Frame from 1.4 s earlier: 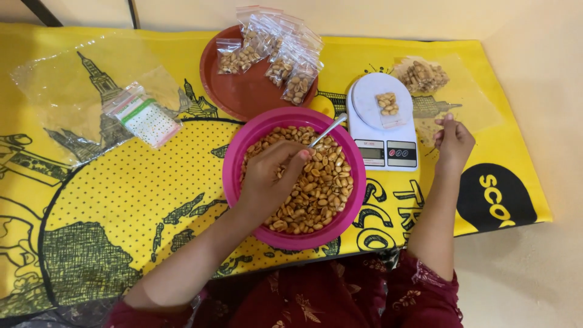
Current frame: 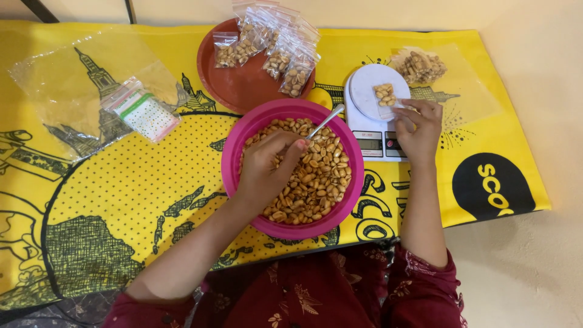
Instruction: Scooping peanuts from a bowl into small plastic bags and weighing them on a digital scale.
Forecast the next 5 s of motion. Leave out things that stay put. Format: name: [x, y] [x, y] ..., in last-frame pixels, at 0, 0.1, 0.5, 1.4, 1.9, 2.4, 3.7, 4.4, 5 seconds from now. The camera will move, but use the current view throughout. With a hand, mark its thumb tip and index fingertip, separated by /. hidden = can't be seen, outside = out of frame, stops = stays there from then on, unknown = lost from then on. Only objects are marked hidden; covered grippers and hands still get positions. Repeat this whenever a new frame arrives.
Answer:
small clear bag of peanuts: [386, 98] [386, 98] [388, 96] [292, 117] [295, 119] [291, 142] [293, 145] [298, 153] [294, 153]
left hand: [300, 140]/[310, 145] [300, 140]/[310, 145] [300, 139]/[310, 144] [295, 136]/[289, 128] [291, 137]/[296, 133] [290, 144]/[292, 150] [294, 146]/[295, 155] [323, 167]/[308, 126] [317, 161]/[301, 133]
right hand: [398, 117]/[395, 110] [397, 115]/[395, 110] [402, 109]/[401, 98] [296, 137]/[293, 132] [297, 138]/[300, 138] [301, 141]/[303, 142] [310, 128]/[310, 139] [314, 145]/[321, 154] [319, 142]/[311, 140]

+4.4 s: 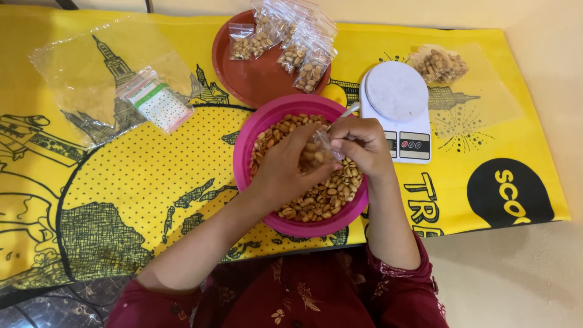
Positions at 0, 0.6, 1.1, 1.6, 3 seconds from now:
small clear bag of peanuts: [318, 151] [314, 150] [313, 151] [313, 146] [303, 129]
metal spoon: [342, 118] hidden hidden [330, 122] [373, 104]
left hand: [337, 165]/[323, 123] [330, 159]/[316, 129] [332, 159]/[317, 130] [331, 156]/[314, 129] [307, 143]/[310, 126]
right hand: [329, 142]/[335, 152] [333, 139]/[325, 136] [342, 147]/[331, 141] [341, 130]/[341, 130] [424, 94]/[406, 101]

